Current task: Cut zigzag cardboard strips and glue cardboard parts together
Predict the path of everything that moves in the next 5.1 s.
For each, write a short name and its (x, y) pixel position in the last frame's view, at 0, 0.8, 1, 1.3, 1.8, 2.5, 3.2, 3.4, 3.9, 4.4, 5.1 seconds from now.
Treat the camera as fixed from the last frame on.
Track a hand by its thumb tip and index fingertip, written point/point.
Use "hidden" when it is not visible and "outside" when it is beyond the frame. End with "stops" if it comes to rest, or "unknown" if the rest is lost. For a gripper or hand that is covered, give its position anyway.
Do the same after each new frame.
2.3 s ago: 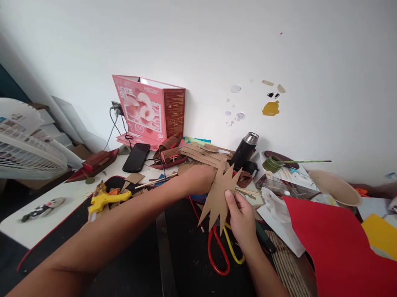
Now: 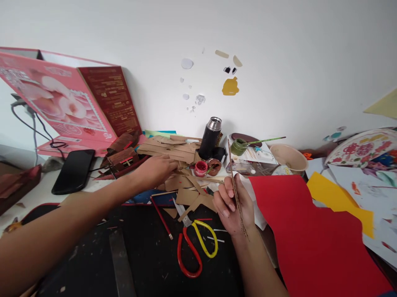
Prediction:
zigzag-cut cardboard piece: (236, 194) (230, 188) (222, 190) (217, 192) (212, 194) (212, 193) (204, 195) (203, 195) (194, 198) (188, 201) (183, 202)
wide rectangular cardboard strip: hidden hidden hidden hidden hidden hidden (178, 164) (178, 163) (175, 161) (164, 156) (171, 166)
stack of long cardboard strips: (169, 150) (169, 150) (169, 150) (169, 150) (175, 143) (172, 141) (166, 145) (166, 145) (166, 145) (162, 136) (158, 145)
left hand: (173, 171)/(174, 174) (187, 209)/(191, 201) (192, 215)/(196, 207) (183, 169)/(186, 164) (174, 146)/(175, 147) (172, 140)/(174, 140) (165, 171)/(168, 165) (166, 173)/(170, 162) (166, 163)/(169, 160) (164, 151)/(161, 154) (174, 160)/(172, 161)
right hand: (235, 172)/(232, 196) (231, 171)/(227, 196) (225, 173)/(218, 191) (222, 174)/(213, 189) (219, 175)/(205, 174) (217, 175)/(205, 173) (212, 177)/(200, 177) (209, 178)/(198, 178) (202, 182)/(191, 189) (196, 185)/(185, 196) (190, 190)/(181, 202)

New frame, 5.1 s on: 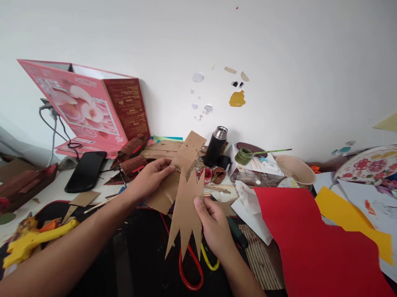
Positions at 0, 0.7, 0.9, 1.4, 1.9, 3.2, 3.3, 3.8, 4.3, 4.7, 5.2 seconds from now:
zigzag-cut cardboard piece: (188, 208) (188, 207) (189, 204) (188, 203) (188, 203) (182, 201) (182, 201) (182, 200) (183, 198) (190, 194) (191, 195)
wide rectangular cardboard strip: (178, 172) (173, 189) (175, 197) (179, 205) (179, 208) (180, 206) (180, 205) (180, 202) (177, 200) (172, 195) (167, 192)
left hand: (181, 166)/(179, 167) (175, 185)/(174, 184) (176, 192)/(175, 191) (179, 203)/(180, 200) (179, 204)/(179, 203) (178, 200)/(180, 198) (177, 199)/(179, 197) (178, 199)/(178, 198) (177, 200)/(177, 197) (169, 191)/(170, 190) (164, 188)/(163, 192)
right hand: (196, 196)/(186, 208) (195, 198)/(191, 211) (195, 197)/(188, 205) (195, 195)/(192, 207) (195, 195)/(189, 205) (193, 196)/(187, 208) (193, 196)/(188, 208) (192, 197)/(192, 210) (191, 197)/(194, 213) (199, 193)/(199, 210) (199, 194)/(199, 209)

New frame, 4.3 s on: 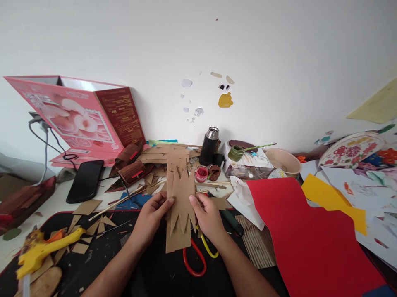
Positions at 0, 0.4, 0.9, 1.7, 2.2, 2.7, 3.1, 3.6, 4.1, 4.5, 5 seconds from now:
zigzag-cut cardboard piece: (182, 197) (189, 193) (190, 193) (182, 199) (180, 199) (181, 200) (179, 202) (181, 201) (177, 198) (180, 201) (181, 200)
wide rectangular cardboard strip: (177, 199) (172, 195) (167, 193) (174, 198) (173, 201) (168, 193) (170, 183) (171, 177) stops
left hand: (177, 199)/(177, 197) (169, 191)/(170, 191) (164, 190)/(164, 193) (173, 195)/(173, 196) (172, 196)/(173, 194) (170, 191)/(164, 178) (171, 186)/(165, 168) (170, 179)/(170, 172) (185, 198)/(183, 195) (185, 201)/(183, 196) (187, 204)/(183, 195)
right hand: (190, 195)/(194, 209) (197, 191)/(198, 206) (197, 192)/(198, 206) (190, 196)/(193, 210) (189, 197)/(193, 211) (188, 198)/(195, 212) (187, 199)/(192, 213) (188, 198)/(192, 212) (185, 198)/(186, 209) (185, 199)/(190, 209) (185, 203)/(189, 213)

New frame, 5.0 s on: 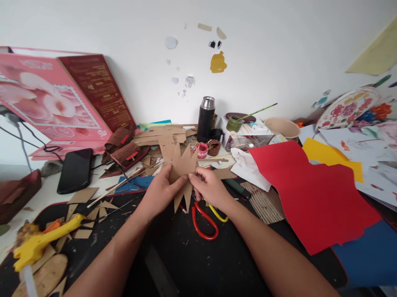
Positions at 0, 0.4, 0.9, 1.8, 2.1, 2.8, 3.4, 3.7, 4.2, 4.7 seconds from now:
zigzag-cut cardboard piece: (183, 173) (183, 174) (183, 176) (169, 179) (174, 176) (178, 177) (181, 175) (180, 174) (181, 174) (183, 172)
left hand: (190, 174)/(185, 169) (189, 175)/(183, 171) (191, 175)/(189, 171) (171, 171)/(172, 174) (172, 172)/(176, 172) (170, 160)/(176, 164) (189, 174)/(185, 171) (186, 169)/(183, 171) (185, 168)/(185, 170) (191, 176)/(185, 177)

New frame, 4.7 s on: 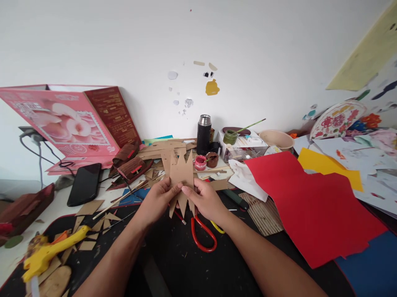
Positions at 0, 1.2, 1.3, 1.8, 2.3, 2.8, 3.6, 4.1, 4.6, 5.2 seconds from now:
zigzag-cut cardboard piece: (182, 182) (184, 177) (184, 178) (184, 179) (187, 187) (187, 188) (184, 191) (187, 195) (187, 194) (185, 200)
left hand: (189, 186)/(184, 188) (189, 182)/(186, 185) (189, 183)/(186, 184) (191, 183)/(186, 184) (189, 182)/(190, 181) (189, 185)/(191, 180) (185, 179)/(187, 180) (190, 183)/(191, 182) (187, 179)/(187, 184) (188, 181)/(190, 181)

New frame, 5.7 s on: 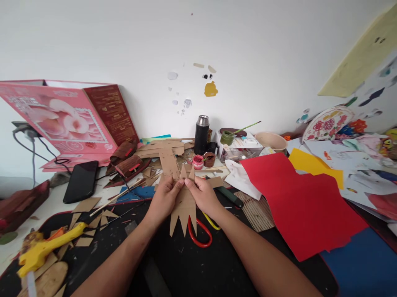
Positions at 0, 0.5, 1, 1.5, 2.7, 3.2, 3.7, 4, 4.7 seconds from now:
zigzag-cut cardboard piece: (184, 196) (184, 195) (184, 194) (185, 191) (182, 181) (183, 179) stops
left hand: (187, 178)/(185, 182) (186, 180)/(186, 180) (186, 179)/(183, 182) (189, 183)/(190, 182) (187, 182)/(187, 175) (188, 179)/(187, 174) (189, 183)/(184, 180) stops

